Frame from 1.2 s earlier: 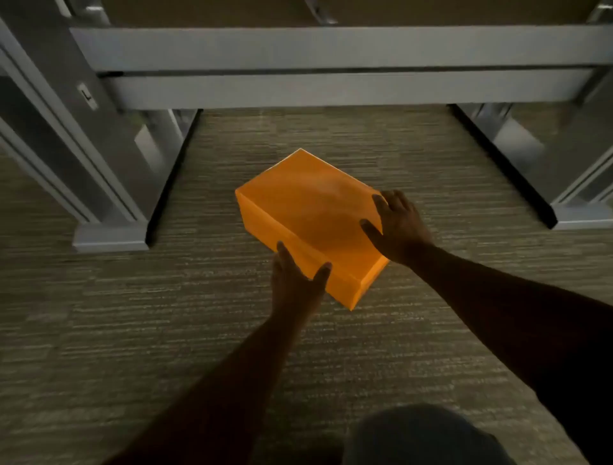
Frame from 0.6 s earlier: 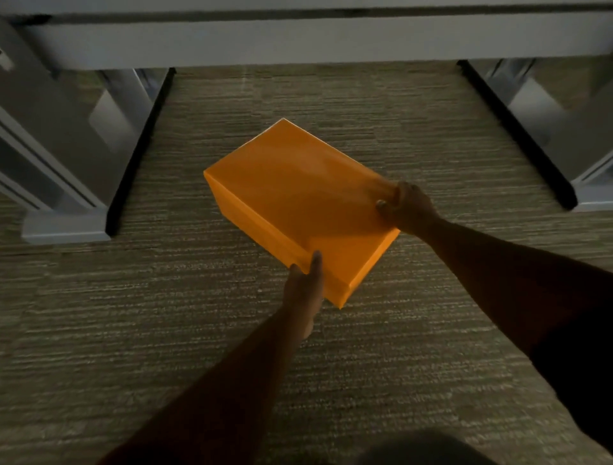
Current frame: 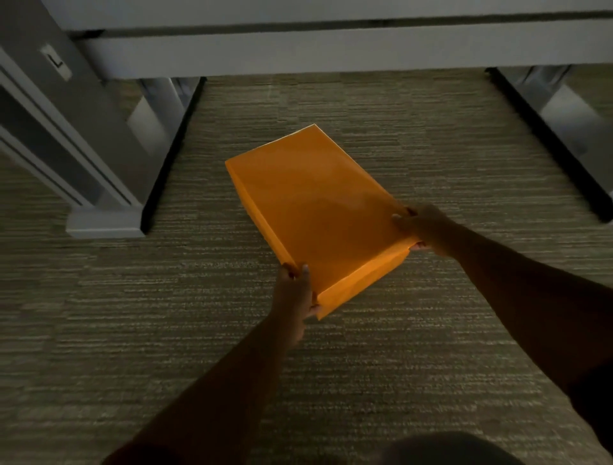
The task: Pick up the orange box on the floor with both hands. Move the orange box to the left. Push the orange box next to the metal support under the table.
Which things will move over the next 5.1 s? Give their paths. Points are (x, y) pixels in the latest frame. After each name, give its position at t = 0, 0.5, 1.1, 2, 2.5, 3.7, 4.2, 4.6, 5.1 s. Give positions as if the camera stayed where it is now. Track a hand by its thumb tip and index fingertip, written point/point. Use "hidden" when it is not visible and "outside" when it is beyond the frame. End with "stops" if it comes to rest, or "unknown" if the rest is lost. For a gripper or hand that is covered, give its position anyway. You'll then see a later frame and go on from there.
orange box: (318, 216) (246, 220) (203, 250) (175, 274) (175, 274) (186, 256) (166, 238) (156, 237) (161, 228)
left hand: (306, 264)/(298, 263) (213, 273)/(212, 268) (155, 307)/(161, 303) (61, 415)/(42, 369) outside (155, 328)/(154, 325) (109, 292)/(121, 294) (87, 287)/(93, 287) (104, 274)/(94, 275)
right hand: (393, 216)/(392, 213) (324, 219)/(324, 212) (282, 257)/(281, 254) (195, 335)/(205, 270) (109, 389)/(103, 296) (242, 274)/(269, 263) (219, 267)/(225, 265) (197, 274)/(213, 257) (186, 255)/(211, 240)

